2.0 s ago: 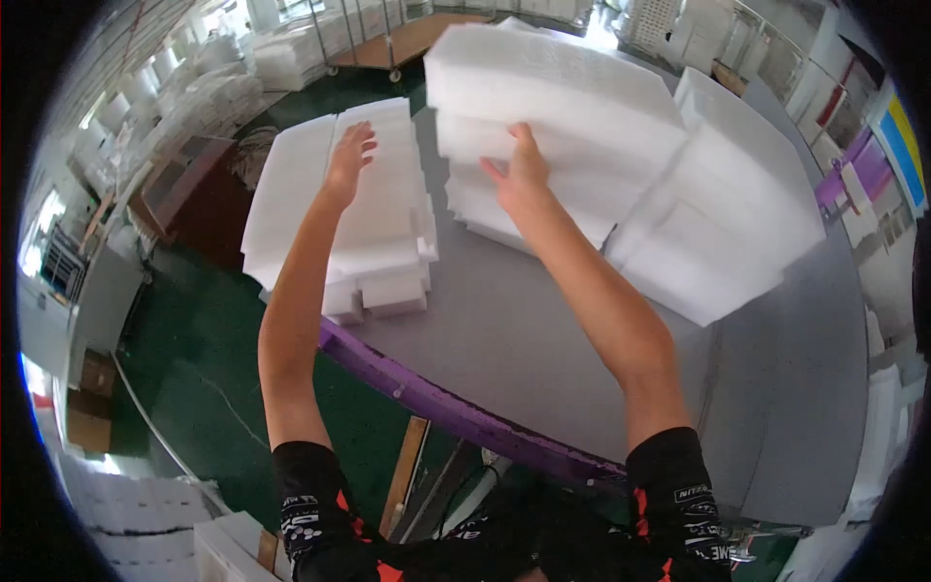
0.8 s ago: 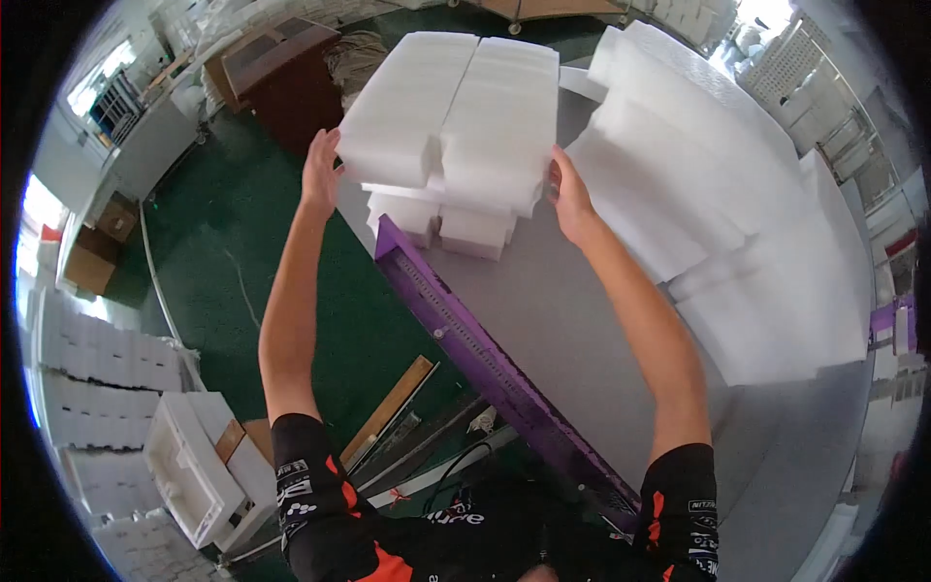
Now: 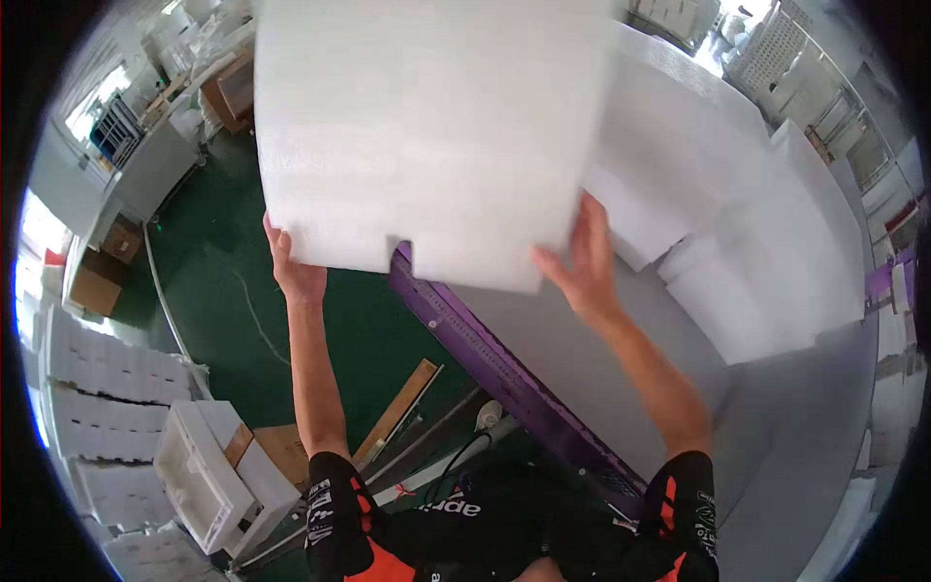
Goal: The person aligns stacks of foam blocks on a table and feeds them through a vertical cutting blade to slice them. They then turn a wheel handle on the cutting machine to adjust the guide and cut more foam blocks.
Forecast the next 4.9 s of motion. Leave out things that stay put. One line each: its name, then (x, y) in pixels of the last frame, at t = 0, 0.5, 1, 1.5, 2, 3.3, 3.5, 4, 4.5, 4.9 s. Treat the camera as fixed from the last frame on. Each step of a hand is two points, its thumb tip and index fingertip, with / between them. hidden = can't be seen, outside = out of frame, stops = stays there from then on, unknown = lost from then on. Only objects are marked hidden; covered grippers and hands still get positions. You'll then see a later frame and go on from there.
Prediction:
pair of notched white foam blocks: (429, 138) (721, 388) (664, 399) (663, 411) (634, 416) stops
notched white foam block: hidden (446, 90) (446, 90) (446, 90) (446, 90) (426, 97) (430, 94) (430, 94) (412, 74) (723, 296)
notched white foam block: (427, 147) (427, 147) (427, 147) (427, 147) (427, 147) (437, 159) (432, 161) (425, 155) (410, 183) (497, 119)
left hand: (289, 231)/(284, 199) (737, 304)/(757, 291) (684, 312)/(686, 310) (642, 355)/(636, 357) (497, 221)/(490, 196) (345, 141)/(336, 150) (352, 170)/(344, 176) (430, 196)/(426, 197) (415, 218)/(406, 214) (440, 253)/(426, 174)
right hand: (538, 253)/(568, 192) (642, 426)/(635, 410) (719, 471)/(711, 452) (716, 446)/(706, 447) (690, 371)/(693, 349) (520, 112)/(541, 106) (508, 113)/(530, 104) (487, 91)/(508, 87) (466, 67)/(490, 52) (639, 416)/(676, 353)

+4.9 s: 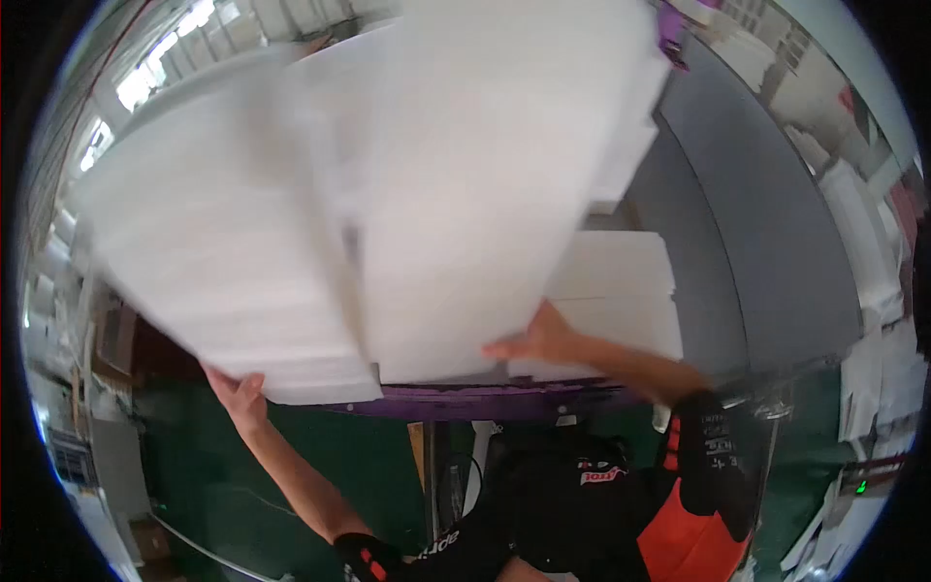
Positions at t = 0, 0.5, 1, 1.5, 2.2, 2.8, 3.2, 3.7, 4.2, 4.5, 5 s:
notched white foam block: (487, 189) (621, 323) (622, 311) (604, 314) stops
notched white foam block: (225, 247) (598, 214) (585, 234) (584, 234) (584, 234) (584, 234) (584, 234) (584, 234) (584, 234) (584, 234) (593, 240)
long white foam block: (330, 80) (330, 80) (330, 80) (330, 80) (330, 80) (324, 24) (330, 36) (323, 60) stops
left hand: (255, 375)/(212, 332) (575, 190)/(578, 165) (553, 210)/(552, 191) (515, 256)/(507, 246) (384, 202)/(365, 179) (232, 77)/(233, 68) (250, 72)/(249, 72) (238, 150)/(240, 141) (252, 157)/(244, 157) (448, 246)/(437, 223) (541, 289)/(543, 274)
right hand: (488, 360)/(481, 278) (590, 404)/(576, 391) (709, 274)/(714, 252) (681, 246)/(672, 236) (672, 203)/(672, 173) outside (387, 3)/(397, 4) (381, 39)/(405, 45) (407, 56)/(420, 62) (576, 166)/(566, 158) (699, 298)/(689, 299)

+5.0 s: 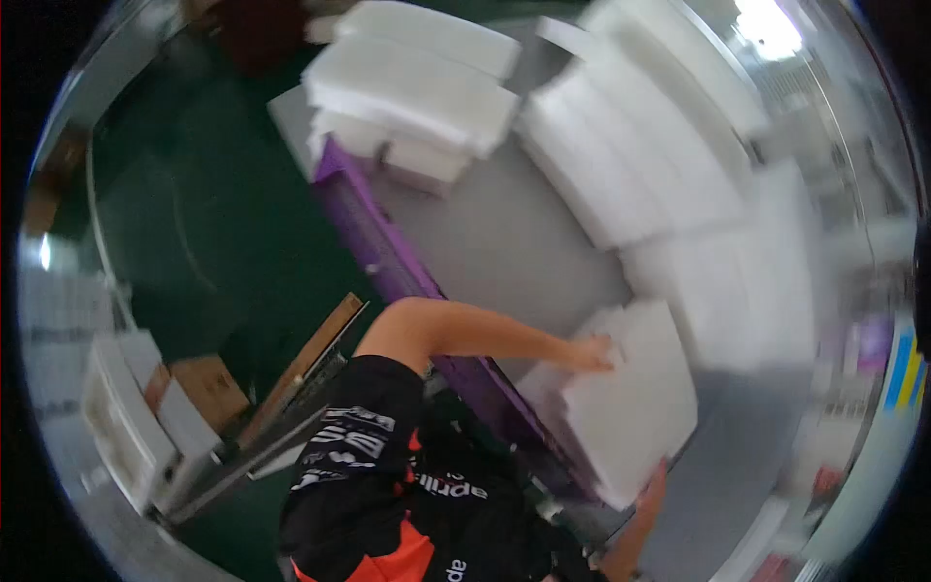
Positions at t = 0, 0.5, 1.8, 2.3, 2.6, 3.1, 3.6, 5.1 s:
notched white foam block: (608, 429) (622, 441) (638, 480) (638, 480) (638, 480) (638, 480) (635, 484) (626, 486)
notched white foam block: (658, 378) (666, 386) (725, 417) (705, 393) (681, 371) (655, 372) (659, 390) (649, 393)
left hand: (606, 370)/(616, 361) (629, 366)/(616, 336) (678, 363)/(678, 354) (731, 363)/(729, 359) (696, 311)/(692, 294) (661, 324)/(655, 321) (634, 348)/(609, 357) (633, 378)/(612, 378)
right hand: (657, 479)/(647, 470) (671, 466)/(661, 453) (754, 484)/(757, 480) (679, 452)/(707, 453) (702, 452)/(721, 441) (677, 447)/(668, 427) (686, 463)/(673, 444) (661, 448)/(660, 434)

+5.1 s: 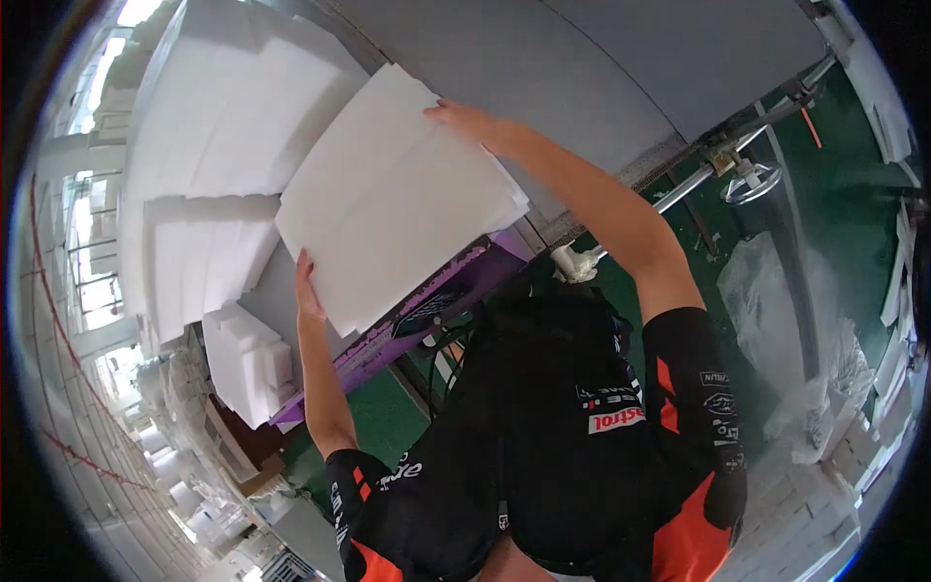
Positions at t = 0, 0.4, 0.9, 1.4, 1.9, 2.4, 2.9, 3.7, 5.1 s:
notched white foam block: (425, 236) (411, 236) (414, 224) (410, 216) (394, 225) (381, 233) (371, 228) (378, 213) (425, 242)
notched white foam block: (364, 163) (360, 165) (360, 155) (368, 153) (370, 156) (347, 159) (345, 159) (354, 155) (377, 149)
left hand: (305, 252)/(331, 249) (304, 255)/(330, 251) (280, 166)/(284, 160) (320, 142)/(326, 153) (287, 175)/(292, 180) (315, 245)/(327, 234) (259, 201)/(265, 192) (332, 120)/(342, 130) (332, 126)/(336, 143)
right hand: (428, 123)/(419, 122) (428, 115)/(430, 117) (360, 229)/(358, 178) (366, 236)/(363, 193) unknown

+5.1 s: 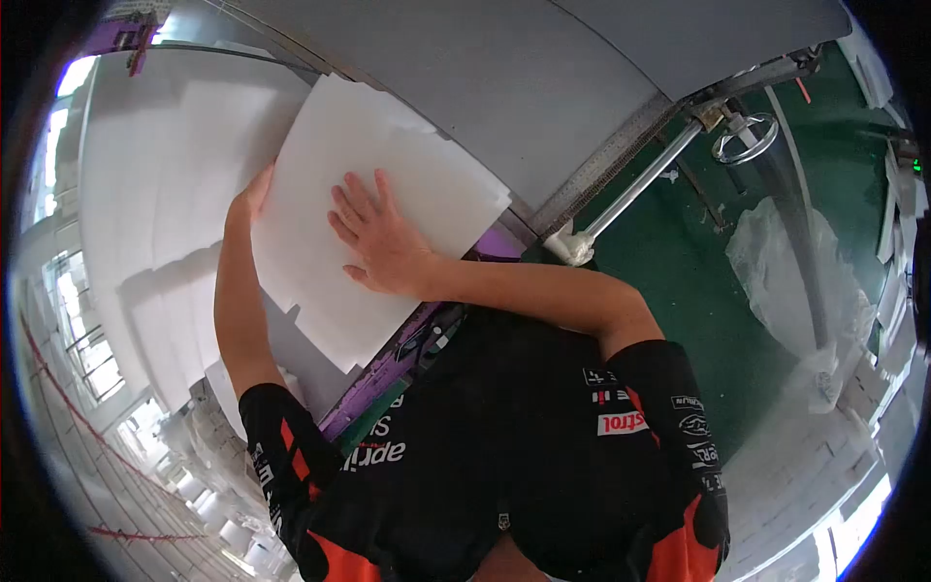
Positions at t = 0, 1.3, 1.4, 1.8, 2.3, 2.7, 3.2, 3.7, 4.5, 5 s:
notched white foam block: (407, 262) (385, 263) (383, 263) (383, 265) (382, 280) (390, 294) (391, 299) (390, 277) (390, 266) (393, 257)
notched white foam block: (335, 167) (321, 179) (319, 180) (316, 183) (309, 188) (315, 186) (315, 181) (318, 165) (319, 180) (324, 179)
white foam offcuts: hidden hidden hidden hidden hidden (366, 139) (366, 139) (366, 139) (366, 139) (446, 116)
grey sliding table with purple fence: (305, 364) (233, 369) (231, 370) (236, 377) (240, 388) (250, 396) (255, 397) (254, 378) (322, 368) (318, 370)
left hand: (280, 156)/(290, 170) (277, 159)/(288, 172) (278, 160)/(292, 173) (278, 158)/(289, 168) (256, 157)/(292, 167) (276, 154)/(287, 156) (268, 153)/(279, 156) (266, 155)/(280, 160) (278, 154)/(288, 164) (273, 161)/(281, 178)

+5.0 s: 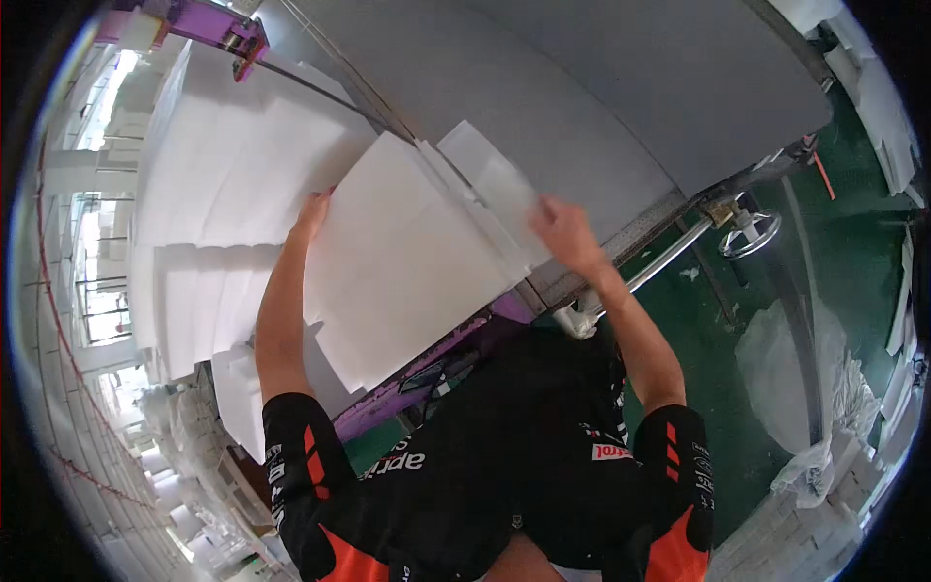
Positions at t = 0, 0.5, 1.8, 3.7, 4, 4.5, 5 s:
white foam offcuts: (487, 189) (489, 197) (444, 148) hidden hidden hidden hidden
grey sliding table with purple fence: (327, 386) (327, 386) (327, 386) (327, 386) (270, 377) (283, 371) (291, 356)
left hand: (331, 190)/(334, 207) (335, 186)/(341, 203) (333, 190)/(341, 194) (281, 300)/(290, 300) (278, 284)/(295, 272) (277, 259)/(304, 250) (337, 315)/(348, 307)
right hand: (530, 218)/(542, 221) (518, 253)/(534, 219) (442, 180)/(457, 120) (576, 365)/(566, 356) (529, 324)/(523, 327) (539, 295)/(534, 287) (432, 188)/(426, 193)

